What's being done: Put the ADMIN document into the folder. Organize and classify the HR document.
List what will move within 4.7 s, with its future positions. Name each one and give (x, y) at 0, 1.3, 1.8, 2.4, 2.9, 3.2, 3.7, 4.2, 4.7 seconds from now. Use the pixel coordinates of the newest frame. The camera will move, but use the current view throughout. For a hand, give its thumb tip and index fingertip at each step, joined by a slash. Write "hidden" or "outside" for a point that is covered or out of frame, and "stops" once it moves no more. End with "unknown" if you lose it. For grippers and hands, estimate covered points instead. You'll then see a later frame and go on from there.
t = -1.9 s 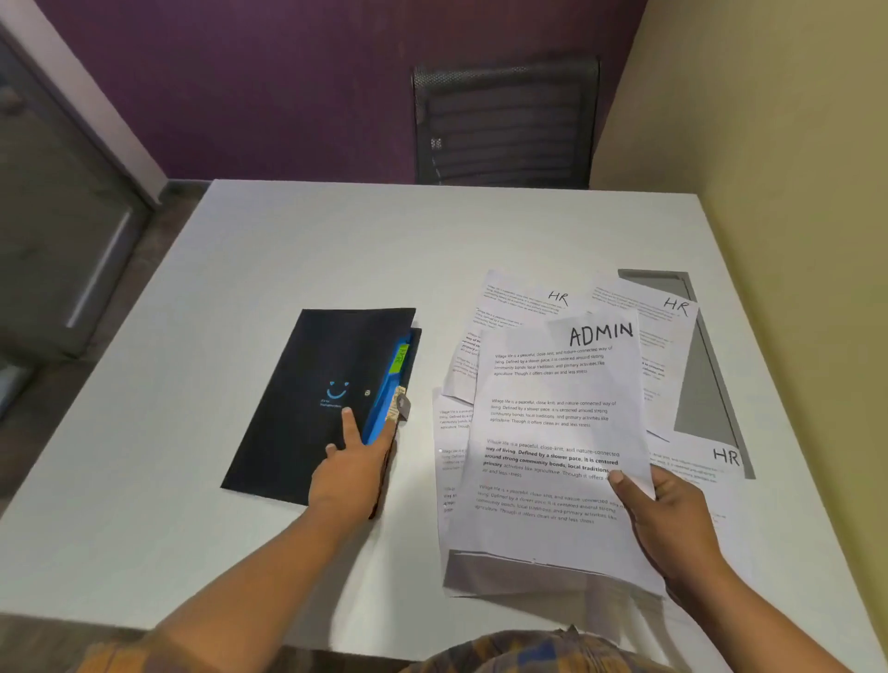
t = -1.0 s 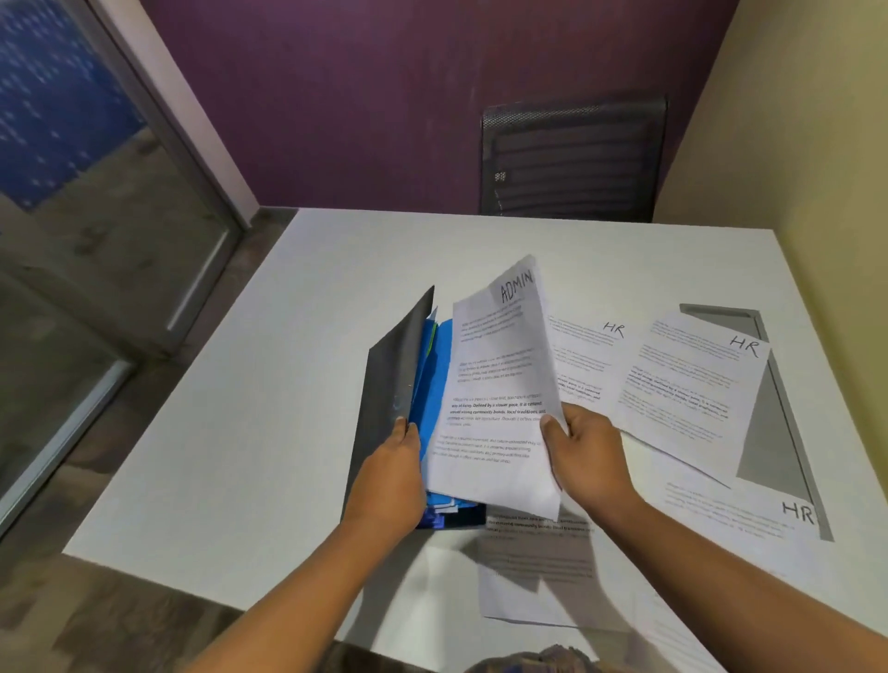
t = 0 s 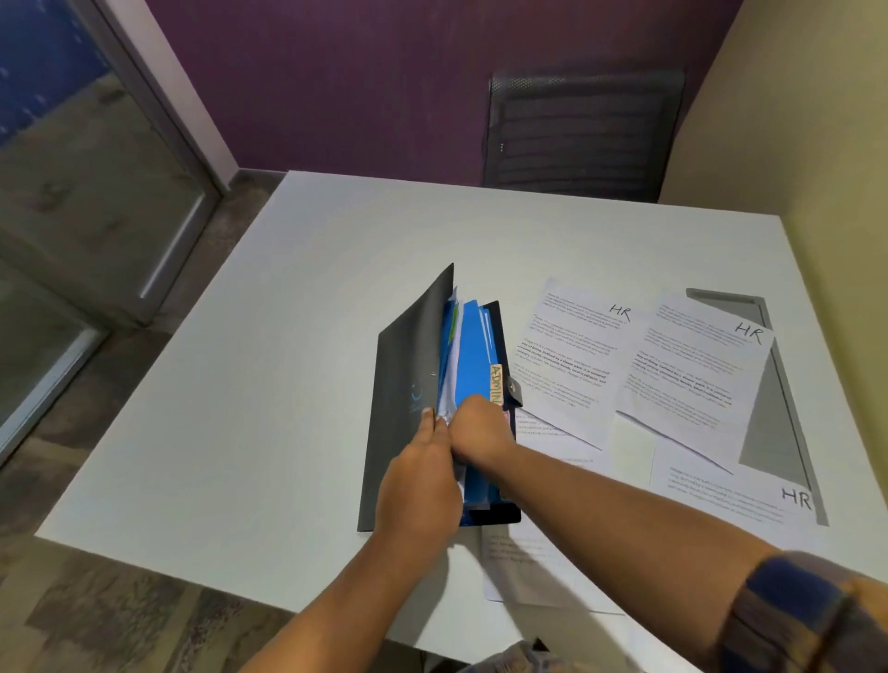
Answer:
black expanding folder with smiley face: (427, 405) (392, 415) stops
white sheet marked HR: (728, 513) (728, 513) (728, 513) (838, 607) outside outside (665, 506) (735, 461) (736, 443)
white sheet marked HR: (552, 506) (552, 506) (552, 506) (582, 516) (575, 518) (575, 500) (613, 354) (671, 452) (677, 436)
left hand: (436, 461)/(437, 400) (470, 504)/(444, 462) (534, 530)/(481, 509) (558, 545)/(500, 525) (529, 524)/(523, 520) (530, 524)/(532, 505) (543, 444)/(580, 459) (621, 457)/(609, 444) (624, 436)/(634, 426)
right hand: (456, 426)/(460, 429) (717, 579)/(720, 589) (817, 602)/(833, 601) (795, 618)/(820, 619) outside (858, 532)/(839, 518) (681, 494)/(669, 493) (717, 486)/(741, 503) (725, 482)/(734, 472)

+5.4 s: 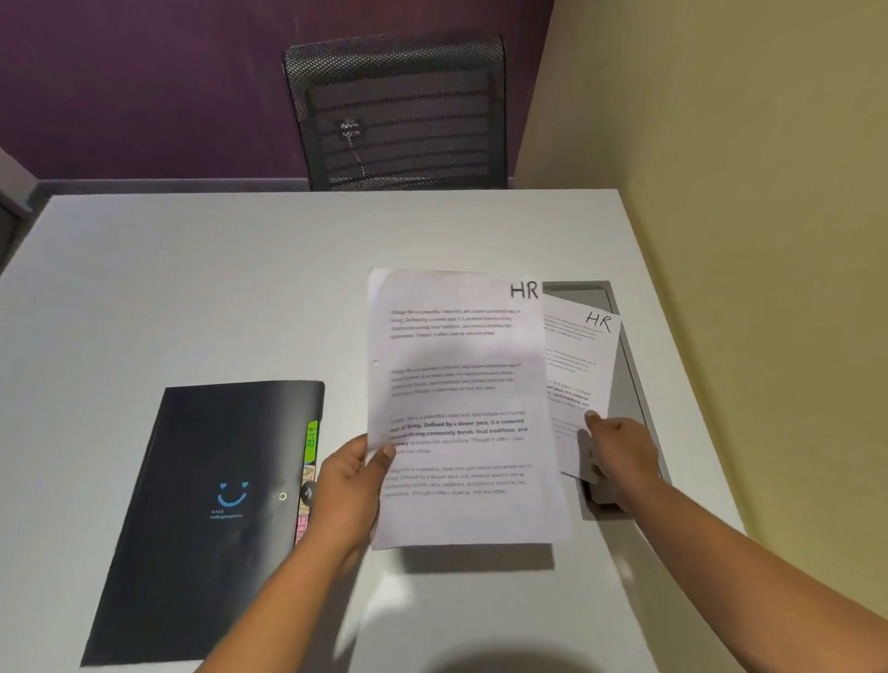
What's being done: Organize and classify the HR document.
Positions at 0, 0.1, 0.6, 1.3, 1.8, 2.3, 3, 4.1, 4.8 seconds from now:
white sheet marked HR: (462, 405) (447, 401) (396, 406) (278, 446) (301, 456) (341, 488) (336, 430) (506, 481) (535, 452)
white sheet marked HR: (572, 382) (566, 379) (582, 349) (447, 386) (506, 387) (471, 481) (580, 514) (488, 499) (506, 488)
white sheet marked HR: (437, 417) (437, 417) (437, 417) (437, 417) (400, 414) (351, 541) (428, 555) (593, 539) hidden
left hand: (391, 448)/(402, 436) (379, 446)/(391, 431) (340, 453)/(349, 433) (218, 510)/(224, 491) (233, 519)/(242, 502) (341, 520)/(381, 514) (378, 523)/(386, 489) (440, 655)/(428, 468) (460, 498)/(452, 478)
right hand: (589, 411)/(586, 437) (575, 412)/(597, 434) (604, 391)/(606, 390) (469, 427)/(489, 431) (534, 442)/(538, 433) (533, 552)/(524, 529) (659, 566)/(641, 576) (580, 505)/(563, 489) (550, 496)/(570, 449)

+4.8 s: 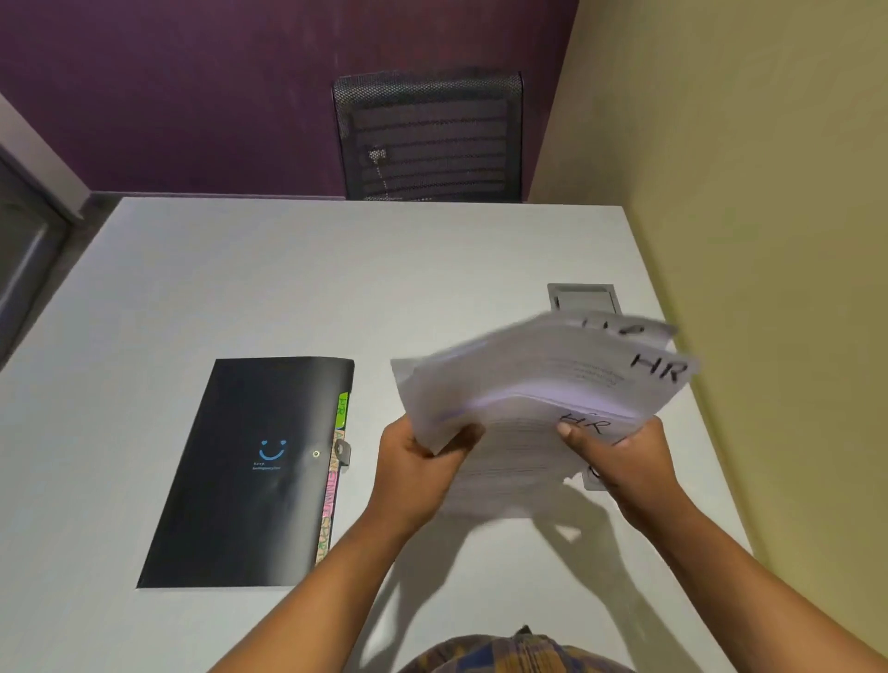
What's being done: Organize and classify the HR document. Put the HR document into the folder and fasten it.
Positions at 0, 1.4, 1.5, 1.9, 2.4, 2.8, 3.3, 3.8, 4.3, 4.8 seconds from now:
black expanding folder with smiley face: (253, 465) (253, 465) (253, 465) (253, 465) (253, 465) (253, 465) (255, 467) (262, 466) (378, 473) (405, 459)
white sheet marked HR: (516, 430) (512, 373) (510, 370) (517, 375) (513, 401) (512, 456) (518, 476) (514, 477) (510, 443) (505, 461)
left hand: (479, 427)/(474, 407) (465, 370)/(470, 354) (468, 373)/(468, 351) (470, 391)/(468, 360) (455, 449)/(465, 442) (377, 480)/(377, 489) (326, 526)/(264, 490) (312, 521)/(291, 499) (401, 512)/(405, 526) (428, 503)/(440, 521)
right hand: (553, 428)/(571, 398) (540, 393)/(549, 381) (538, 390)/(546, 374) (525, 408)/(531, 379) (546, 422)/(540, 417) (556, 464)/(546, 470) (565, 490)/(555, 496) (562, 487)/(548, 493) (564, 465)/(547, 478) (555, 475)/(540, 500)

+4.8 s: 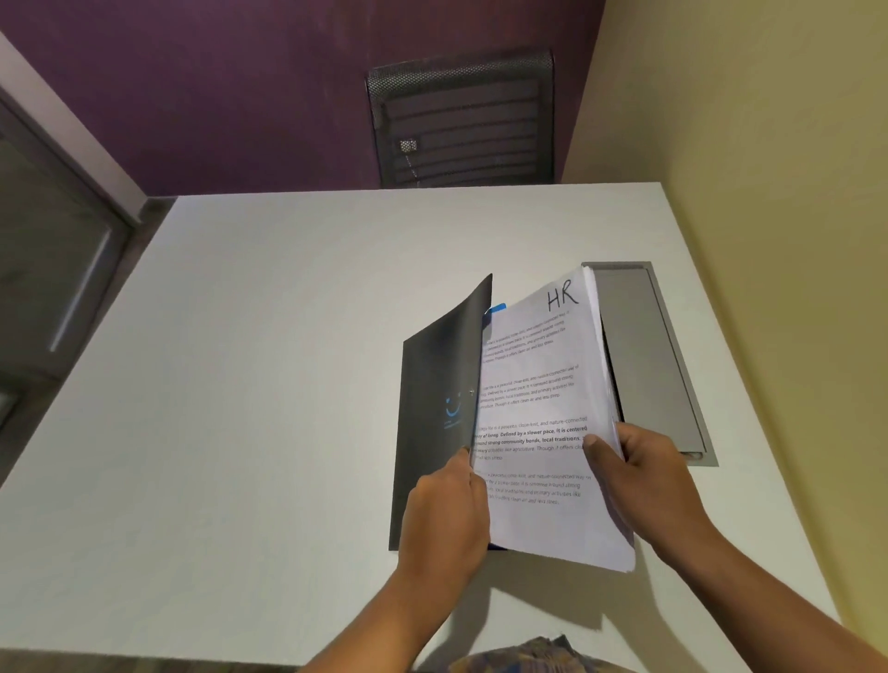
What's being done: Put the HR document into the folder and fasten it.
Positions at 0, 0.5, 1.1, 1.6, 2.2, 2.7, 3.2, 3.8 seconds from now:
black expanding folder with smiley face: (444, 420) (452, 422) (470, 416) (488, 416) (494, 427) stops
white sheet marked HR: (541, 420) (521, 418) (519, 412) (540, 403) hidden hidden hidden hidden
left hand: (467, 460)/(479, 478) (490, 462)/(491, 453) (499, 457)/(496, 430) (530, 450)/(525, 427) (507, 482)/(459, 414) (497, 491)/(456, 415) (496, 491)/(456, 414) (488, 473)/(456, 419)
right hand: (592, 434)/(577, 456) (550, 425)/(541, 440) (514, 440)/(526, 446) (533, 403)/(547, 421) (610, 456)/(600, 466) (549, 406)/(570, 413) (541, 413)/(572, 412) (553, 437)/(562, 416)

